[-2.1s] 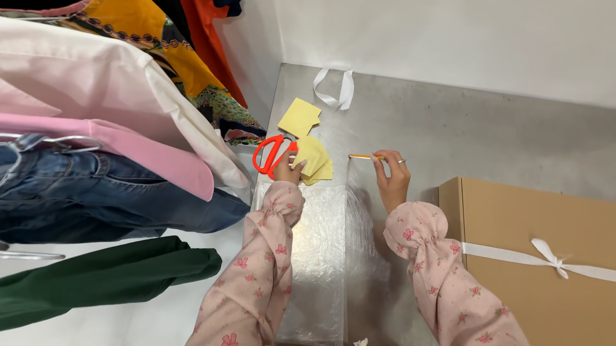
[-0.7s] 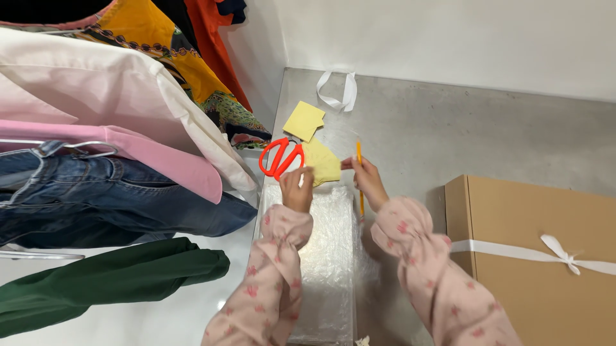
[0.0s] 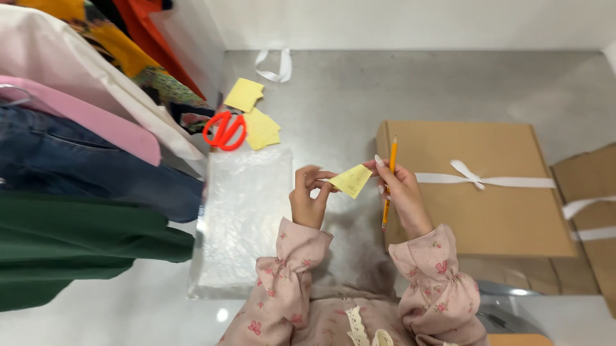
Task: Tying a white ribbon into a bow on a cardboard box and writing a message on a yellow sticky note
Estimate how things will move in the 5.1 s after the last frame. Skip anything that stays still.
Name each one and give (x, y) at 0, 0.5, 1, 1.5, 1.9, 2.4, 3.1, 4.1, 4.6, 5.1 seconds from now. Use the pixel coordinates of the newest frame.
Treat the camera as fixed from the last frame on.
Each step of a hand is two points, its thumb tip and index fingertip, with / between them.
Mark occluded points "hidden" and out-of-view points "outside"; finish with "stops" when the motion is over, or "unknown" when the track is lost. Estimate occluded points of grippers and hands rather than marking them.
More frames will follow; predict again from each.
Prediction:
yellow pencil: (389, 183) (476, 225) (417, 227) (317, 177) (301, 154) (298, 154) (314, 142) (434, 203) (500, 230) (547, 249)
yellow sticky note with handwriting: (351, 180) (448, 222) (317, 184) (263, 130) stops
yellow sticky note: hidden hidden hidden hidden hidden (260, 95) (289, 106) (397, 191) (468, 224) (508, 232)
yellow sticky note: hidden hidden hidden hidden hidden (260, 95) (289, 106) (397, 191) (469, 224) (523, 232)
left hand: (329, 183)/(319, 171) (428, 222)/(421, 216) (303, 186)/(301, 182) (267, 136)/(262, 134) (257, 119)/(247, 113) (268, 106)/(260, 99) (280, 115)/(280, 110) (382, 188)/(401, 188) (471, 224)/(465, 216) (509, 225)/(496, 225)
right hand: (378, 161)/(367, 164) (453, 213)/(449, 206) (404, 207)/(395, 201) (300, 160)/(303, 157) (285, 138)/(289, 140) (285, 137)/(287, 140) (307, 123)/(304, 122) (413, 185)/(418, 183) (479, 209)/(474, 205) (535, 230)/(519, 216)

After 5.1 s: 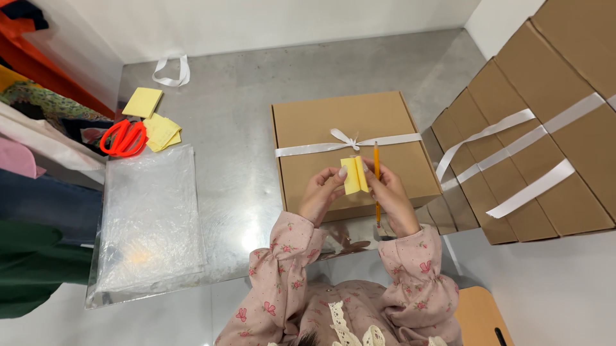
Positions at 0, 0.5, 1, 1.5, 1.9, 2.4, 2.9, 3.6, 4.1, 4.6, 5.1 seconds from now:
yellow pencil: (377, 183) (380, 185) (391, 185) (364, 188) (289, 188) (202, 188) (184, 183) (198, 146) (167, 163) (214, 169) (288, 187)
yellow sticky note: (350, 176) (362, 187) (366, 180) (311, 173) (226, 194) (134, 202) (124, 194) (93, 190) (126, 172) (179, 160) (267, 177)
yellow sticky note: (361, 174) (370, 197) (381, 194) (343, 186) (267, 195) (193, 197) (176, 188) (186, 138) (158, 124) stops
left hand: (347, 170)/(348, 174) (360, 175)/(354, 170) (369, 190)/(361, 185) (301, 174)/(307, 180) (214, 199)/(223, 203) (118, 210)/(128, 212) (109, 204)/(115, 207) (76, 196)/(88, 199) (108, 175)/(118, 177) (141, 159)/(173, 164) (268, 181)/(268, 173)
right hand: (361, 167)/(358, 161) (369, 163)/(362, 159) (391, 158)/(374, 161) (340, 177)/(345, 180) (263, 188)/(274, 192) (177, 189)/(190, 196) (165, 182)/(172, 185) (181, 136)/(184, 140) (145, 153)/(148, 160) (195, 159)/(201, 160) (273, 171)/(278, 172)

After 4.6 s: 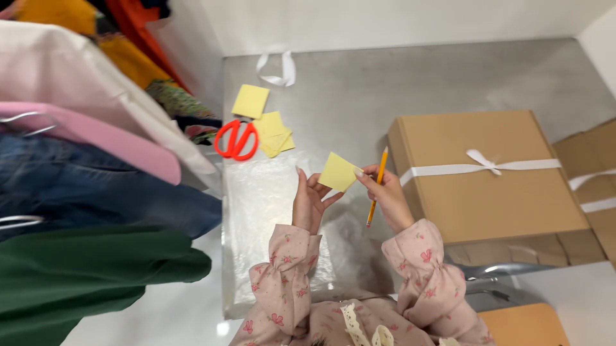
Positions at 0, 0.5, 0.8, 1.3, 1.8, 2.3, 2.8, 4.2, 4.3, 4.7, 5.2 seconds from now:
yellow pencil: (377, 185) (452, 210) (500, 220) (555, 239) (567, 231) (562, 228) (567, 228) outside outside outside outside
yellow sticky note: (338, 172) (422, 195) (449, 199) (513, 240) (525, 242) (520, 229) (521, 231) outside outside (602, 220) (614, 174)
left hand: (299, 169)/(331, 176) (423, 200)/(417, 190) (452, 205)/(452, 199) (510, 217)/(500, 214) (511, 219)/(516, 210) (515, 209)/(517, 203) (521, 201)/(517, 198) (614, 231)/(610, 237) (603, 222)/(600, 228) (544, 166)/(542, 170) (452, 155)/(454, 156)
right hand: (357, 173)/(358, 174) (436, 191)/(436, 192) (494, 195)/(479, 196) (529, 227)/(524, 214) (535, 226)/(537, 216) (535, 222)/(536, 222) (537, 219)/(539, 226) outside outside outside outside

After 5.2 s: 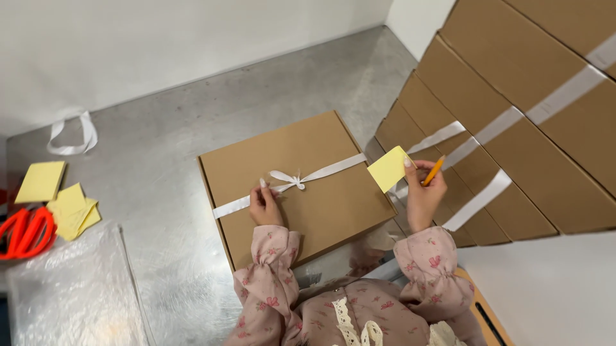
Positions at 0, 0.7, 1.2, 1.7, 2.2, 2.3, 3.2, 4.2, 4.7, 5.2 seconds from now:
yellow pencil: (433, 171) (363, 145) (360, 146) (361, 148) (361, 136) (357, 135) (349, 140) stops
yellow sticky note: (389, 168) (327, 153) (327, 153) (328, 151) (324, 143) (321, 153) (329, 167) stops
left hand: (262, 185)/(268, 184) (296, 180)/(293, 179) (318, 175)/(305, 172) (320, 179)/(309, 180) (315, 178)/(312, 177) (317, 178)/(314, 179) (320, 180)/(314, 179) (320, 181)/(321, 174) (321, 179)/(320, 165) (322, 178)/(322, 174)
right hand: (408, 162)/(414, 164) (340, 141)/(337, 140) (341, 141)/(346, 144) (342, 148)/(342, 146) (338, 138)/(343, 134) (334, 143)/(337, 137) (330, 155)/(331, 149) stops

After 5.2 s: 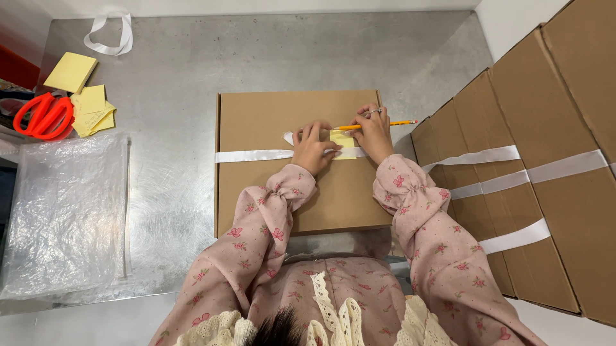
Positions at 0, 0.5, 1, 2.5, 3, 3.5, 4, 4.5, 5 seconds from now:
yellow pencil: (374, 125) (374, 126) (376, 127) (359, 118) (389, 119) (374, 122) (383, 121) (360, 136) (358, 139)
left hand: (336, 154)/(337, 149) (338, 157)/(339, 141) (337, 157)/(337, 140) (338, 153)/(336, 138) (338, 152)/(337, 137) (347, 138)/(339, 122) (334, 139)/(328, 121) stops
right hand: (349, 133)/(353, 129) (351, 134)/(354, 130) (350, 130)/(358, 106) (328, 125)/(342, 103) (356, 123)/(372, 105) (344, 122)/(357, 106) (353, 121)/(365, 107) (353, 113)/(366, 102) (359, 126)/(347, 115)

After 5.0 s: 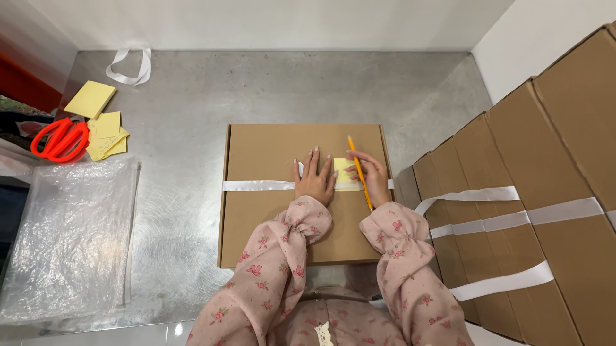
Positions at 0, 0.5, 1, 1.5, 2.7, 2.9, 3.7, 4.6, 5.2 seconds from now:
yellow pencil: (361, 175) (389, 154) (394, 162) (389, 176) (382, 148) (380, 149) (380, 154) stops
left hand: (336, 174)/(331, 158) (336, 172)/(333, 156) (338, 174)/(336, 156) (338, 175)/(334, 158) (331, 150)/(328, 137) stops
right hand: (362, 163)/(351, 151) (370, 150)/(367, 152) (366, 149)/(365, 153) (354, 154)/(360, 159) (343, 143)/(347, 153) (341, 144)/(346, 154) (343, 148)/(347, 156) stops

